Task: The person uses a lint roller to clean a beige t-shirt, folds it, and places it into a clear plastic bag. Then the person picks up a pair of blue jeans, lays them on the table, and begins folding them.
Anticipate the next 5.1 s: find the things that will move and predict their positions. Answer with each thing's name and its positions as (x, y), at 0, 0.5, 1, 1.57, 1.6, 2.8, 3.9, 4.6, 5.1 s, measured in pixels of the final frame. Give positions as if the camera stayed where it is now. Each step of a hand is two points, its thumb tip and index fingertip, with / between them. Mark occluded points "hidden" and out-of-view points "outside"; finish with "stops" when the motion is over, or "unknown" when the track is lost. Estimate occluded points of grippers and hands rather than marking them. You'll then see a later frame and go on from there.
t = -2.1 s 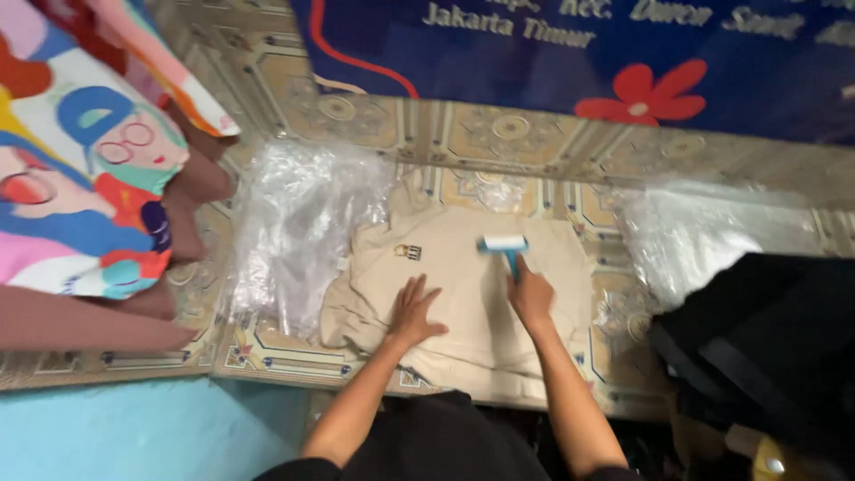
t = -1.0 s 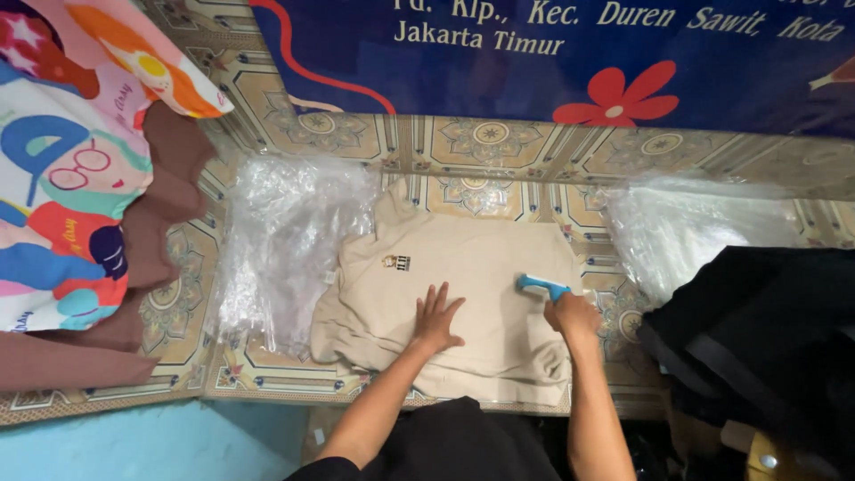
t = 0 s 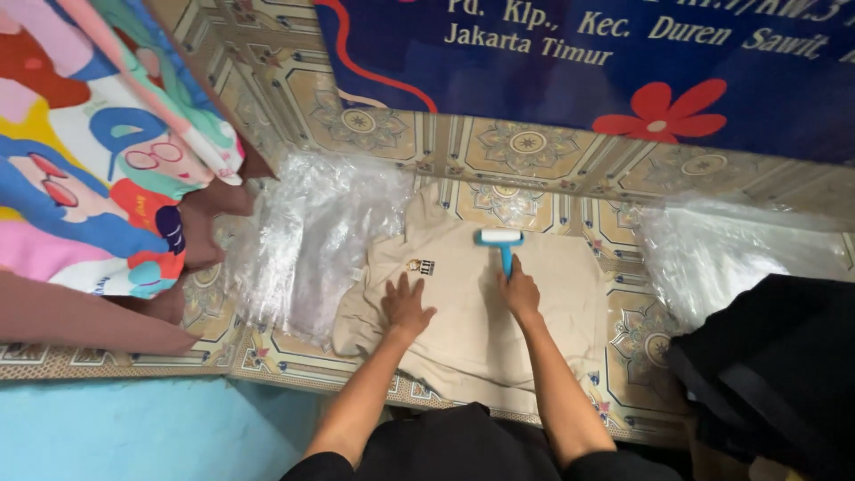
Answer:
blue and white lint roller: (502, 244) (462, 242) (466, 280) (475, 304) (476, 304) (408, 261) (450, 251) (527, 277) (531, 297)
beige printed t-shirt: (470, 305) (470, 305) (479, 309) (482, 318) (481, 318) (472, 317) (472, 317) (471, 316) (469, 338)
left hand: (433, 308)/(420, 280) (396, 278)/(390, 246) (394, 251)/(387, 250) (382, 279)/(383, 266) (388, 280)/(392, 271) (385, 308)/(386, 291) (410, 305)/(414, 285) (430, 290)/(434, 273) (451, 315)/(455, 302)
right hand: (500, 273)/(513, 259) (468, 271)/(476, 252) (471, 317)/(482, 292) (492, 339)/(495, 309) (494, 341)/(496, 309) (427, 278)/(420, 255) (464, 271)/(467, 252) (532, 295)/(545, 277) (526, 319)/(552, 293)

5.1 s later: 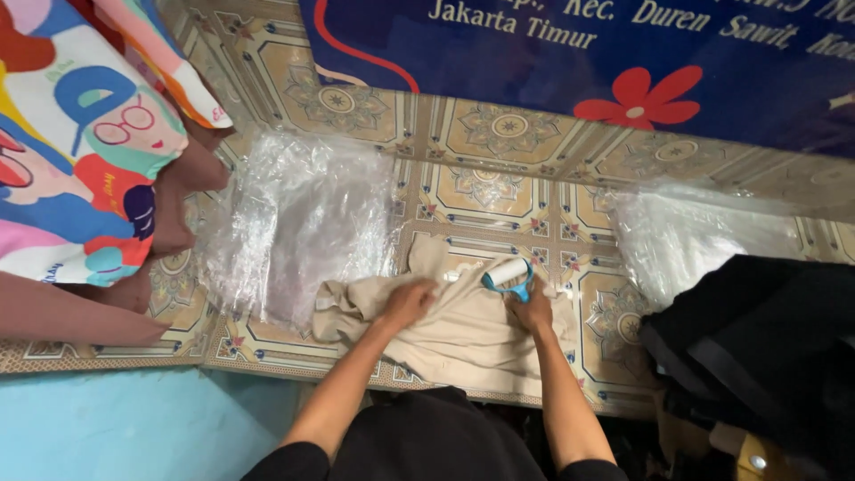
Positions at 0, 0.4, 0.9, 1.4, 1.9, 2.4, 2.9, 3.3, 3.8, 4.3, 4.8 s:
blue and white lint roller: (512, 279) (514, 286) (530, 282) (660, 170) (543, 267) (573, 305) (588, 317) (610, 331) stops
beige printed t-shirt: (452, 321) (454, 327) (453, 333) (488, 182) (461, 210) (463, 229) (467, 238) stops
left hand: (434, 298)/(438, 285) (426, 302)/(423, 276) (413, 322)/(406, 301) (396, 161)/(381, 144) (391, 290)/(384, 269) (423, 302)/(423, 291) (425, 318)/(429, 300) (433, 313)/(426, 283) (429, 295)/(425, 296) (426, 299)/(418, 298) (430, 272)/(427, 265)
right hand: (507, 301)/(532, 275) (513, 309)/(525, 295) (525, 308)/(540, 297) (616, 204)/(638, 183) (535, 289)/(541, 281) (549, 312)/(568, 318) (545, 324)/(558, 310) (545, 305)/(563, 293) (515, 317)/(516, 309) (546, 323)/(539, 314) (560, 270)/(559, 267)

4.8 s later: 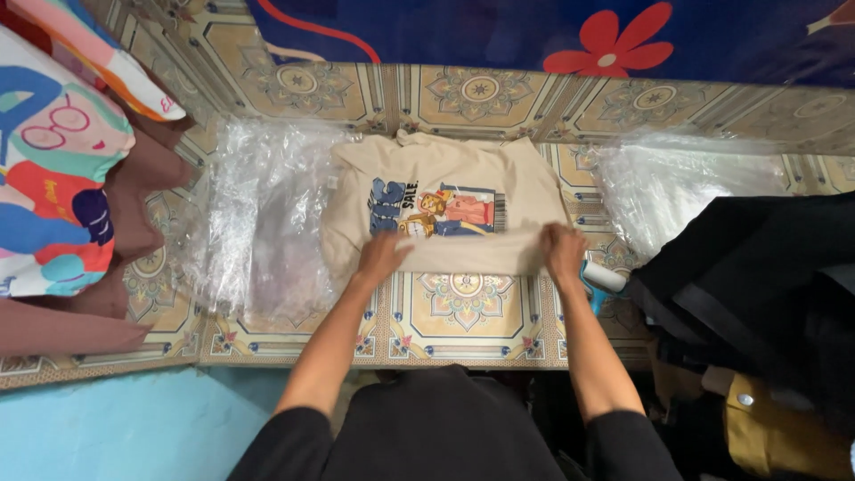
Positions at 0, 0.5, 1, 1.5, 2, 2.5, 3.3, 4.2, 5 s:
blue and white lint roller: (600, 286) (600, 286) (600, 286) (600, 286) (600, 286) (599, 286) (537, 246) (533, 259) (494, 244)
left hand: (413, 248)/(410, 241) (415, 261)/(406, 243) (399, 261)/(391, 254) (391, 223)/(387, 210) (427, 272)/(430, 246) (460, 290)/(465, 264) (447, 289)/(457, 271) (428, 267)/(433, 256) (372, 254)/(362, 231)
right hand: (545, 232)/(544, 230) (484, 263)/(493, 245) (514, 251)/(513, 228) (522, 240)/(523, 224) (532, 265)/(534, 245) (568, 302)/(580, 290) (529, 238)/(531, 230) (546, 272)/(543, 249) (510, 246)/(506, 234)

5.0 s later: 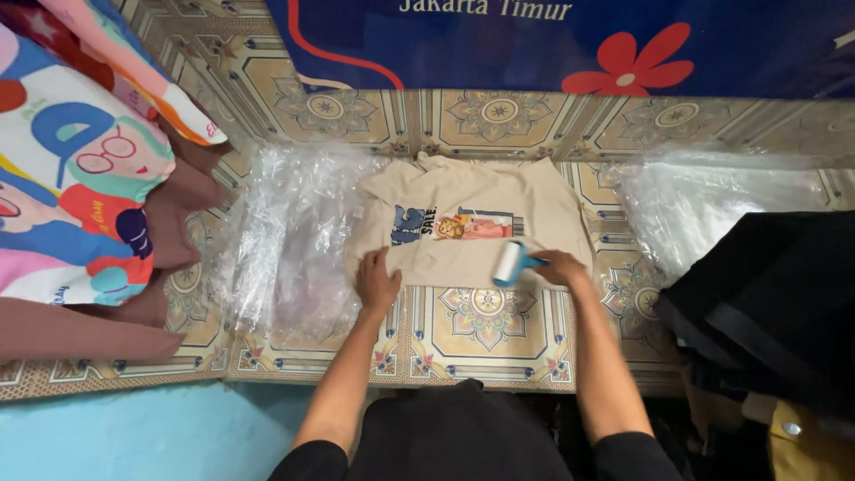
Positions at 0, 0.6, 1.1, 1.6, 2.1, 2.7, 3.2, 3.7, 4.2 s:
blue and white lint roller: (517, 263) (478, 256) (488, 264) (494, 270) (479, 284) (422, 273) (382, 253) (429, 271) (414, 252)
left hand: (397, 273)/(388, 251) (396, 263)/(387, 249) (388, 260)/(371, 246) (395, 262)/(394, 246) (388, 276)/(383, 262) (361, 256)/(360, 248) (354, 234)/(354, 214) (369, 283)/(363, 273) (365, 286)/(360, 271)
right hand: (533, 266)/(529, 254) (498, 280)/(496, 257) (510, 287)/(509, 264) (525, 296)/(515, 278) (508, 303)/(498, 281) (448, 297)/(437, 270) (387, 282)/(389, 256) (445, 285)/(439, 266) (444, 260)/(431, 244)

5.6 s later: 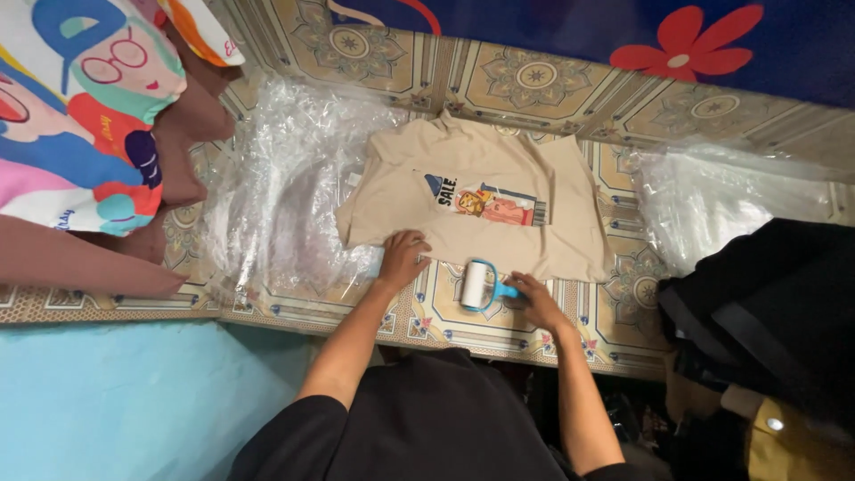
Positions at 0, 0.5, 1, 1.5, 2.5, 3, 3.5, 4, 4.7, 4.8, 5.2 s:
beige printed t-shirt: (478, 200) (478, 200) (484, 196) (486, 213) (476, 232) (475, 233) (475, 235) (476, 239) (474, 253) stops
left hand: (428, 260)/(430, 249) (418, 257)/(427, 247) (418, 217)/(426, 212) (414, 247)/(415, 247) (455, 201)/(464, 185) (458, 182)/(475, 158) (453, 169)/(447, 145) (442, 204)/(444, 190) (472, 314)/(468, 276) (464, 306)/(464, 282) (467, 270)/(474, 263)
right hand: (530, 306)/(503, 281) (548, 298)/(531, 268) (547, 267)/(547, 249) (553, 279)/(553, 285) (545, 208)/(542, 189) (539, 195)/(534, 165) (544, 194)/(546, 180) (586, 218)/(590, 225) (515, 291)/(519, 270) (521, 291)/(522, 279) (505, 297)/(501, 298)

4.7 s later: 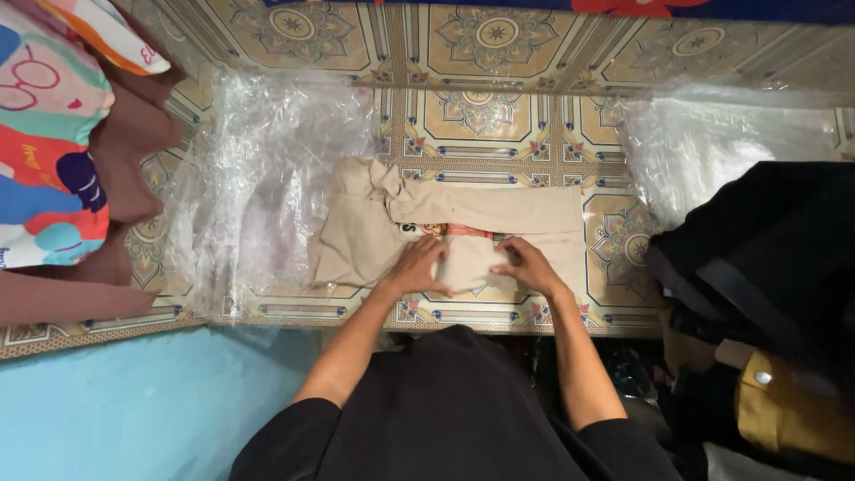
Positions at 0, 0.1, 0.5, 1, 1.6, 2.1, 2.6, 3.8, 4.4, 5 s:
blue and white lint roller: (461, 280) (461, 280) (461, 280) (464, 270) (510, 245) (537, 225) (540, 207) (483, 221) (484, 212) (417, 203)
left hand: (451, 300)/(444, 262) (444, 291)/(441, 267) (439, 256)/(447, 249) (442, 231)/(446, 225) (441, 291)/(442, 283) (423, 258)/(415, 228) (446, 243)/(444, 229) (424, 231)/(424, 229) (384, 216)/(378, 205) (383, 242)/(374, 242)
right hand: (492, 272)/(495, 250) (499, 271)/(499, 259) (479, 282)/(475, 282) (480, 288)/(475, 249) (517, 260)/(518, 247) (536, 242)/(548, 232) (529, 232)/(539, 211) (488, 212)/(491, 211) (502, 226)/(506, 211) (446, 209)/(438, 195)

